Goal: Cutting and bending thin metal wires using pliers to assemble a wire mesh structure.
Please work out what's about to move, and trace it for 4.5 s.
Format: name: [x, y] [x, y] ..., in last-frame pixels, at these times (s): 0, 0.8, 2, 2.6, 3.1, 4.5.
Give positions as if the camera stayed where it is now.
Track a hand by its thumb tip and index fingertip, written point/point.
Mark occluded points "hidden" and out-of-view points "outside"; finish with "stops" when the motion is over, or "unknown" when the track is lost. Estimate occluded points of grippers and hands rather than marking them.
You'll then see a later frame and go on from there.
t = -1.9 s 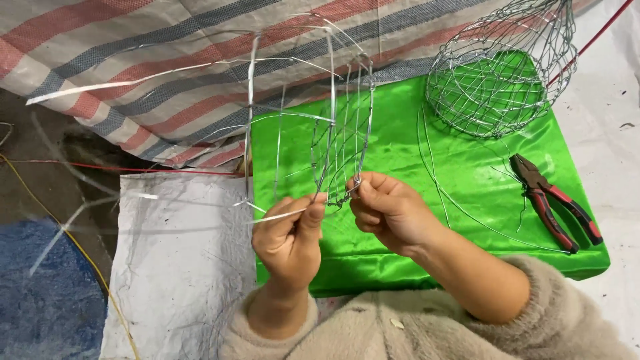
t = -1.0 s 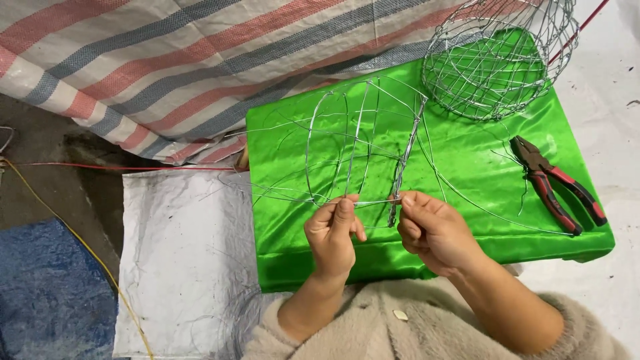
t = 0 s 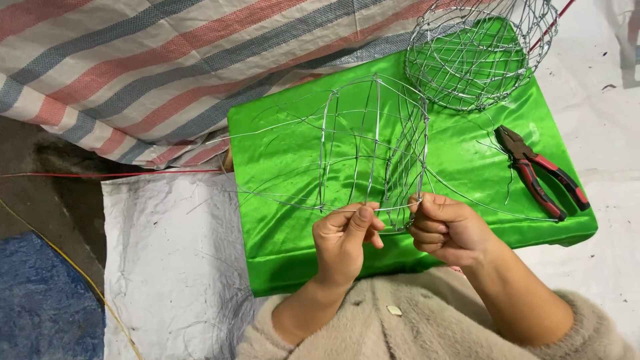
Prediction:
unfinished wire basket frame: [375, 150] [387, 149] [336, 126] [331, 127] stops
red and black pliers: [534, 167] [534, 167] [534, 167] [534, 167] [534, 167] [456, 232]
long thin wire strand: [310, 207] [322, 206] [423, 240] [357, 138] [263, 286] [288, 244]
left hand: [367, 206]/[378, 212] [380, 207]/[385, 206] [380, 172]/[378, 170] [430, 242]/[435, 243] [377, 275]/[393, 256] [381, 223]/[381, 216]
right hand: [424, 195]/[413, 205] [430, 204]/[426, 202] [562, 198]/[553, 193] [476, 215]/[483, 216] [407, 253]/[398, 257] [440, 249]/[419, 223]

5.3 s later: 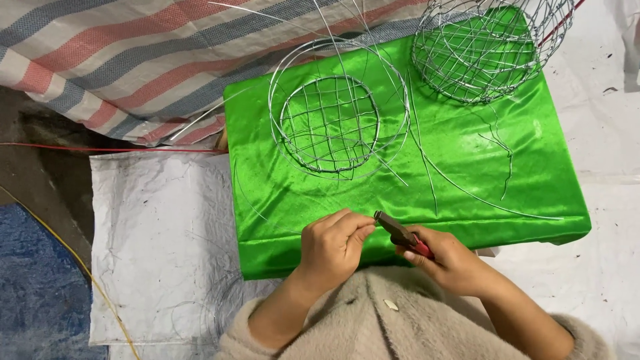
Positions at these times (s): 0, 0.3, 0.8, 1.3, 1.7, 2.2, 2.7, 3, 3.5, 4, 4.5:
unfinished wire basket frame: [333, 115] [333, 115] [333, 115] [333, 115] [333, 115] [333, 115] [333, 115] [333, 115] [333, 115] [325, 97] [290, 50]
red and black pliers: [408, 240] [403, 256] [369, 283] [373, 291] [397, 239] [453, 192] [457, 195] stops
long thin wire strand: [268, 222] [276, 241] [245, 269] [324, 272] [317, 238] [207, 241] [239, 235] [294, 223] [345, 180] [335, 129] [353, 74]
left hand: [370, 225]/[370, 223] [367, 245]/[364, 246] [327, 266]/[332, 266] [335, 253]/[306, 269] [315, 237]/[297, 246] [330, 234]/[316, 232] [372, 245]/[367, 248] [377, 248]/[374, 230] [342, 197]/[333, 174] [346, 156]/[335, 157] [292, 97]/[275, 95]
right hand: [406, 258]/[397, 245] [404, 275]/[399, 273] [380, 301]/[382, 310] [401, 302]/[395, 313] [404, 259]/[396, 263] [455, 210]/[452, 177] [391, 250]/[374, 238] [399, 246]/[390, 238] [414, 221]/[410, 212] [434, 228]/[430, 217] [404, 207]/[403, 199]

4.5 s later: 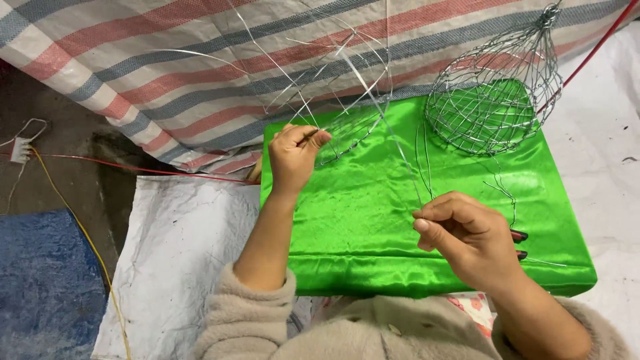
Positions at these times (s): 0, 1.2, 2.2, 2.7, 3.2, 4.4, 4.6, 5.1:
unfinished wire basket frame: [335, 100] [356, 195] [353, 196] [356, 188] [361, 185] [374, 189] stops
long thin wire strand: [385, 120] [437, 82] [472, 138] [397, 142] [441, 130] [461, 132] [453, 127] [401, 132]
left hand: [333, 135]/[319, 133] [332, 191]/[337, 179] [389, 250]/[382, 230] [386, 228]/[376, 218] [399, 225]/[389, 210] [419, 234]/[409, 206] [411, 228]/[410, 216] [403, 221]/[396, 221]
right hand: [421, 230]/[420, 223] [443, 194]/[440, 186] [440, 204]/[439, 198] [414, 236]/[407, 220] [414, 223]/[411, 219] [420, 226]/[419, 217] [414, 228]/[411, 220] [444, 219]/[442, 197]

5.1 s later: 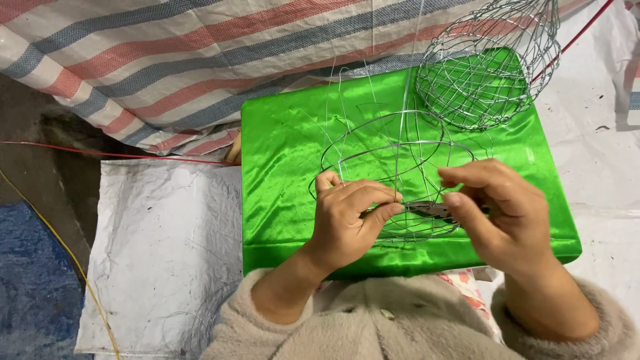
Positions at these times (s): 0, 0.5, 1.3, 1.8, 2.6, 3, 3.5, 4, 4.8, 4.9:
red and black pliers: [445, 211] [459, 216] [512, 214] [431, 274] [443, 253] [448, 246] [452, 249] [446, 238] [456, 260] [459, 259]
long thin wire strand: [404, 105] [368, 102] [368, 95] [401, 95] [425, 106] [404, 101] [386, 101] [369, 101] [410, 110] [411, 110]
left hand: [406, 204]/[398, 204] [397, 203]/[391, 200] [390, 198]/[383, 193] [397, 196]/[391, 194] [399, 200]/[394, 202] [398, 202]/[393, 202] [397, 204]/[395, 208] [392, 199]/[388, 200] [397, 202]/[391, 206] [401, 202]/[392, 206]
right hand: [447, 199]/[446, 175] [469, 235]/[474, 206] [508, 232]/[517, 225] [447, 284]/[412, 269] [447, 263]/[425, 244] [448, 256]/[434, 244] [453, 259]/[439, 251] [443, 256]/[435, 243] [463, 272]/[443, 258] [463, 271]/[443, 262]

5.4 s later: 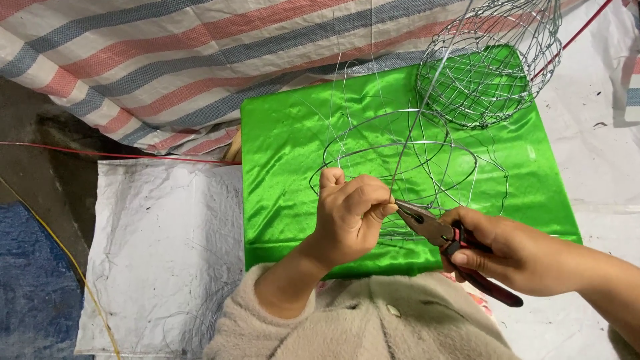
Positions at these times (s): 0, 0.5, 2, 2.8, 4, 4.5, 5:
unfinished wire basket frame: [397, 174] [393, 175] [396, 170] [394, 170] [391, 172] [383, 156] [361, 116]
red and black pliers: [452, 242] [447, 231] [459, 273] [436, 283] [431, 250] [433, 264] [422, 206]
long thin wire strand: [422, 108] [431, 115] [453, 122] [458, 130] [447, 129] [368, 110] [470, 139]
left hand: [397, 198]/[393, 202] [390, 195]/[386, 202] [396, 196]/[390, 199] [389, 196]/[380, 203] [392, 198]/[384, 199] [365, 180]/[359, 182] [338, 147]/[326, 154]
right hand: [457, 256]/[448, 254] [458, 251]/[446, 220] [467, 275]/[447, 279] [447, 272]/[427, 276] [427, 264]/[423, 246] [429, 279]/[420, 256] [416, 224]/[401, 192]

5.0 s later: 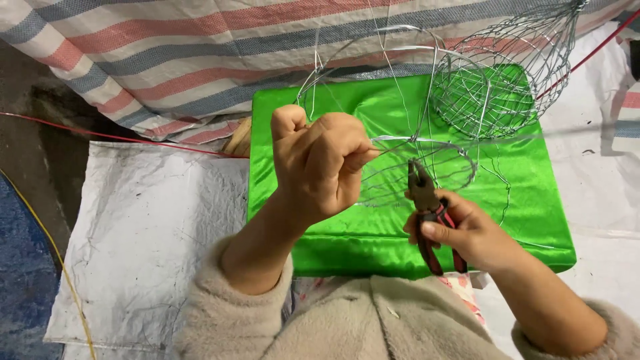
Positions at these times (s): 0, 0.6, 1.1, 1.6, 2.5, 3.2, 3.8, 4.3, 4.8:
unfinished wire basket frame: [405, 110] [435, 203] [466, 227] [464, 222] [459, 218] [474, 202] [475, 179] [476, 173] [481, 174]
red and black pliers: [432, 212] [470, 285] [489, 347] [487, 347] [471, 322] [480, 324] [484, 288] [480, 277] [481, 276]
long thin wire strand: [510, 137] [557, 310] outside outside outside [594, 269] [481, 163] [458, 155] [478, 159]
left hand: [379, 138]/[366, 144] [458, 267]/[460, 268] [494, 312]/[496, 310] [480, 318]/[491, 316] [481, 317]/[493, 313] [485, 282]/[498, 284] [472, 216]/[465, 220] [478, 224]/[466, 230] [485, 229]/[471, 237]
right hand: [426, 229]/[411, 198] [463, 295]/[462, 294] outside/[479, 347] outside/[481, 347] [471, 351]/[472, 315] [459, 324]/[468, 305] [471, 298]/[483, 269] [467, 282]/[479, 248] [464, 283]/[478, 247]

